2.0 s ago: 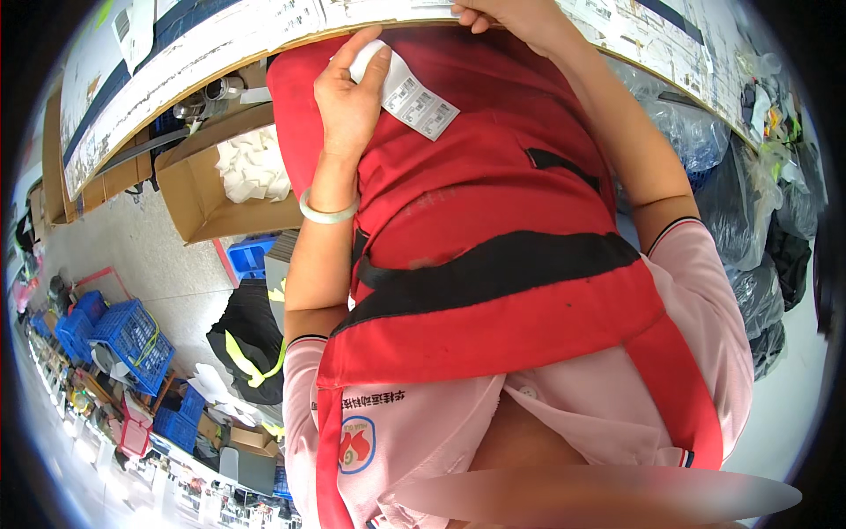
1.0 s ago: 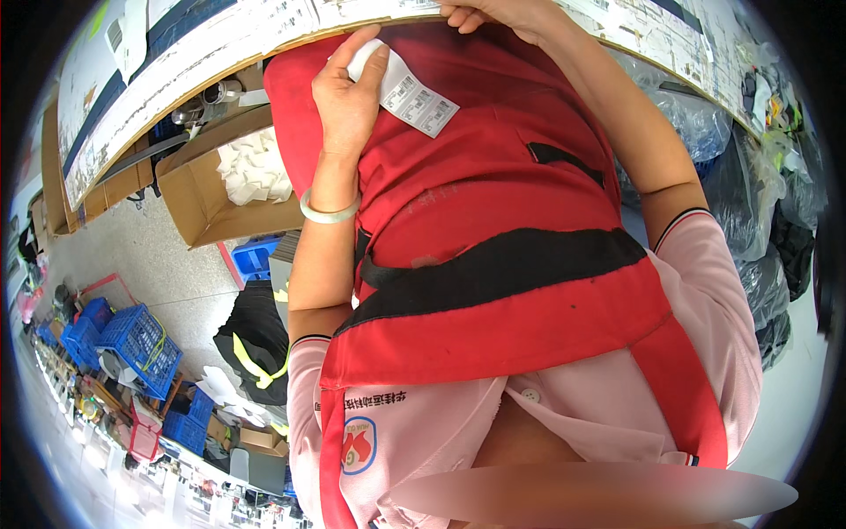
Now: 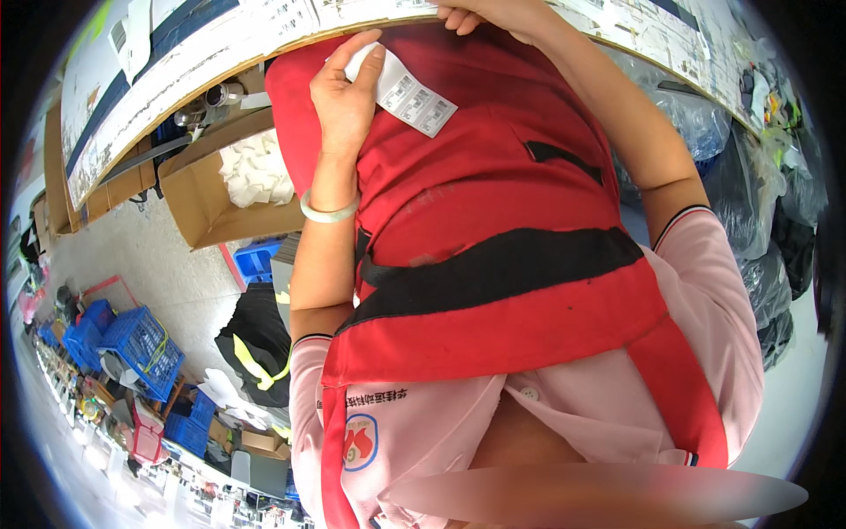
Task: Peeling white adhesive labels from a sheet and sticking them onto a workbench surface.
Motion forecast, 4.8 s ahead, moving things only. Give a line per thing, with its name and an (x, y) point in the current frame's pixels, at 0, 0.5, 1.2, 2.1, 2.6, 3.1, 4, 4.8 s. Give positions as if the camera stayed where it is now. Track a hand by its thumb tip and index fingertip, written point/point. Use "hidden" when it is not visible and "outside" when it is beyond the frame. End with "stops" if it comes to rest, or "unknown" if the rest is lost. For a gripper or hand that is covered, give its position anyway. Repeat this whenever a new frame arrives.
white barcode label sheet: (406, 93) (407, 95) (406, 101) (401, 86) (402, 94) (405, 88) (407, 113) (396, 112)
small white barcode label: hidden hidden hidden hidden (389, 71) (421, 15) (417, 5) outside
left hand: (382, 52)/(378, 34) (384, 50)/(391, 43) (390, 56)/(394, 49) (383, 65)/(380, 40) (395, 81)/(397, 67) (354, 58)/(398, 82) (368, 60)/(398, 76) (372, 73)/(388, 71)
right hand: outside/(439, 6) (422, 30)/(422, 38) (430, 33)/(421, 29) (460, 40)/(454, 31) (419, 72)/(414, 77) (445, 5)/(445, 11) outside/(440, 1) outside

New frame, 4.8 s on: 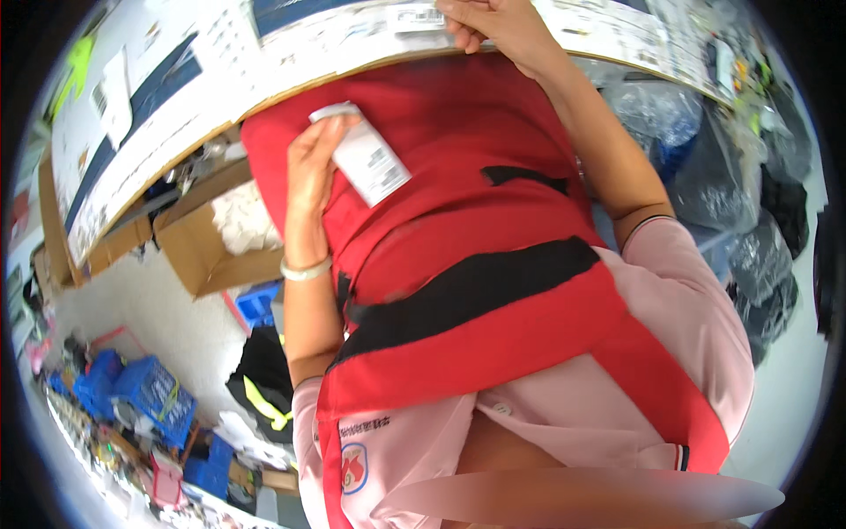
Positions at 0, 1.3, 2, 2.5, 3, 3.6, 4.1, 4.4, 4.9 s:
white barcode label sheet: (365, 156) (354, 130) (360, 146) (360, 147) (359, 146) (355, 141) (367, 139) (368, 135) (362, 130)
small white barcode label: (377, 160) (354, 129) (370, 43) (372, 46) (426, 23) (485, 5) hidden hidden hidden
small white barcode label: (387, 181) (377, 144) (383, 170) (384, 170) (381, 169) (378, 163) (382, 141) (379, 137) (375, 131)
left hand: (337, 122)/(352, 117) (367, 133)/(371, 132) (324, 110)/(363, 124) (328, 112)/(364, 124) (330, 111)/(363, 122) (345, 127)/(355, 114) (360, 133)/(363, 116) (356, 130)/(360, 115) (349, 126)/(353, 111)
right hand: (445, 8)/(445, 20) (377, 108)/(374, 105) (387, 31)/(392, 39) (383, 34)/(389, 39) (383, 34)/(388, 41) outside/(510, 1) (419, 65)/(410, 51) (372, 91)/(362, 81) (368, 104)/(367, 97)

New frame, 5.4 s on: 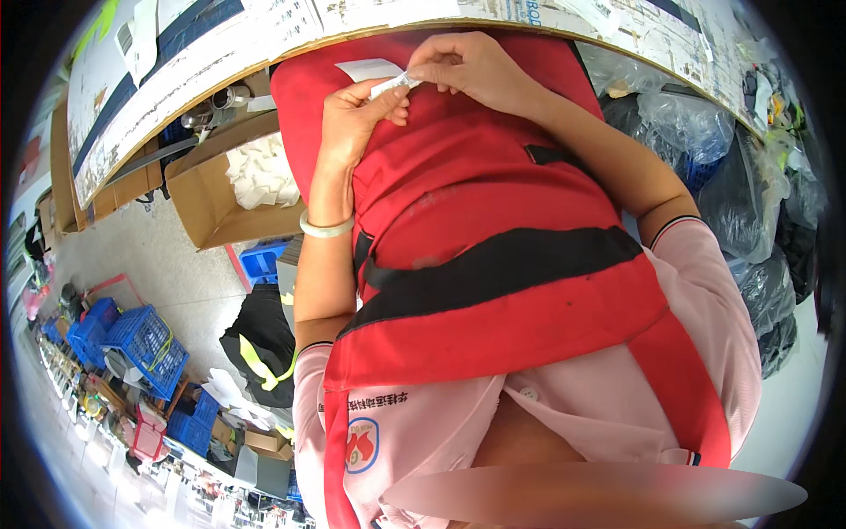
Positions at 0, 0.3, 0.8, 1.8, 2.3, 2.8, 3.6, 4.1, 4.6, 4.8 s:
white barcode label sheet: (381, 77) (393, 93) (394, 93) (395, 94) (393, 90) (394, 91) (395, 92) (396, 89) (391, 89) (384, 94)
small white barcode label: (395, 85) (419, 12) (437, 9) (470, 4) (417, 4) (415, 3) outside outside outside hidden
left hand: (399, 91)/(405, 85) (363, 72)/(404, 88) (362, 68)/(401, 85) (367, 69)/(401, 84) (373, 71)/(404, 84) (375, 71)/(403, 83) (376, 72)/(403, 82) (380, 78)/(399, 83) (379, 83)/(390, 73) (373, 91)/(381, 78)
right hand: (416, 73)/(414, 77) (453, 23)/(447, 15) outside (459, 18)/outside outside/(446, 4) outside/(440, 8) outside/(438, 9) outside/(486, 1) (593, 5)/(610, 11) (602, 20)/(607, 19)

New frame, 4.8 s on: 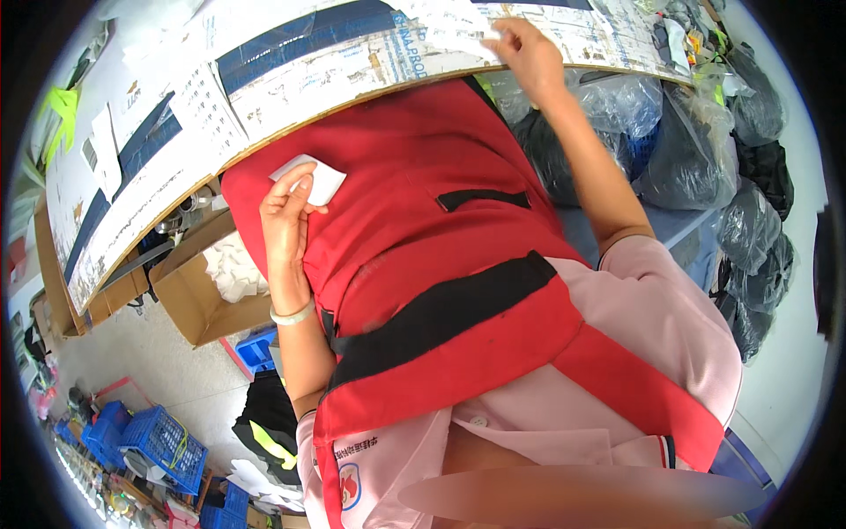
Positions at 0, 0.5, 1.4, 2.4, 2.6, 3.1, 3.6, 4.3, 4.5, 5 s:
white barcode label sheet: (316, 180) (260, 226) hidden hidden hidden hidden hidden hidden hidden hidden
white barcode label sheet: hidden hidden hidden (246, 137) (238, 131) (233, 171) (282, 189) (303, 208) (313, 198) (324, 182)
long strip of barcode labels: (208, 112) (208, 112) (208, 112) (194, 89) (187, 103) (200, 108) (213, 143) stops
small white barcode label: hidden hidden hidden hidden hidden hidden hidden (295, 179) (302, 166) (331, 87)
left hand: (306, 180)/(311, 166) (250, 229)/(250, 212) (190, 170)/(199, 179) (212, 111)/(223, 112) (202, 126)/(215, 121) (198, 157)/(207, 156) (267, 156)/(270, 145) (299, 178)/(298, 169) (313, 170)/(311, 163) (302, 175)/(307, 167)
right hand: (492, 43)/(497, 39) (467, 28)/(465, 20) (398, 34)/(388, 24) (244, 104)/(247, 104) (240, 122)/(255, 123) (218, 103)/(232, 97) (276, 136)/(276, 141) (316, 164)/(315, 176) (324, 154)/(325, 159) (349, 70)/(350, 76)

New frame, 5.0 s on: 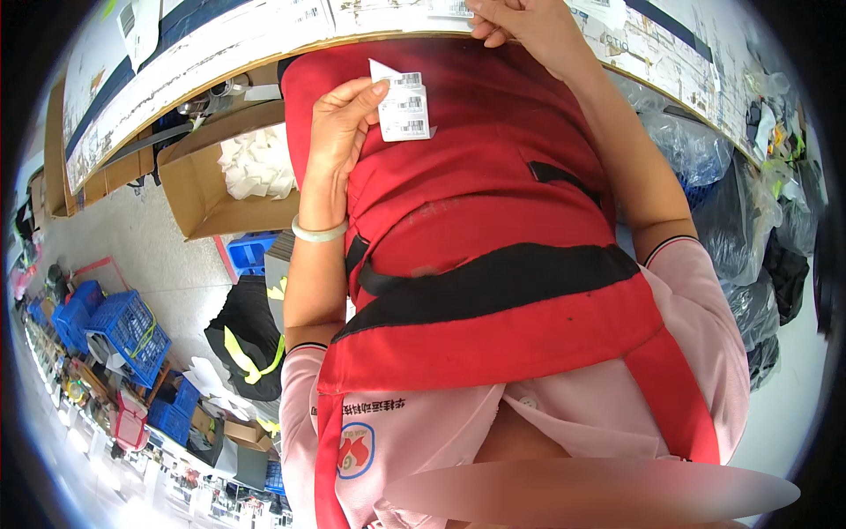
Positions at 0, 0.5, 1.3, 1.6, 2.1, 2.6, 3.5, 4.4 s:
small white barcode label: (449, 9) (435, 16) (435, 17) (433, 18) (465, 9) hidden hidden hidden
small white barcode label: (403, 82) (405, 83) (405, 83) (405, 83) (404, 80) (410, 85) hidden (432, 16)
right hand: (478, 2)/(474, 7) (458, 5)/(461, 15) (458, 7)/(462, 15) (456, 6)/(461, 16) (494, 1)/(494, 16) (596, 8)/(616, 22) (435, 89)/(429, 82) (450, 4)/(456, 14)

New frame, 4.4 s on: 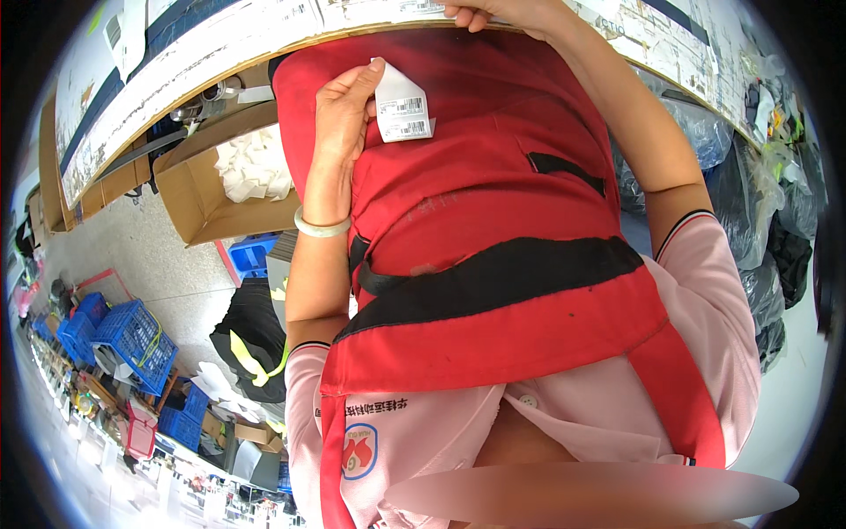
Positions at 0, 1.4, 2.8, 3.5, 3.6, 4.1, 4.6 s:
small white barcode label: hidden hidden (404, 89) (432, 6) (428, 6) (422, 6) (421, 6)
left hand: (373, 64)/(389, 70) (363, 68)/(382, 71) (418, 101)/(417, 79) (375, 64)/(404, 73) (375, 65)/(401, 72) (383, 69)/(403, 72) (383, 70)/(401, 71)
right hand: outside/(446, 4) outside/(601, 12) (434, 76)/(430, 80) outside/(460, 6) outside/(452, 4) outside/(443, 2) outside/(442, 3)

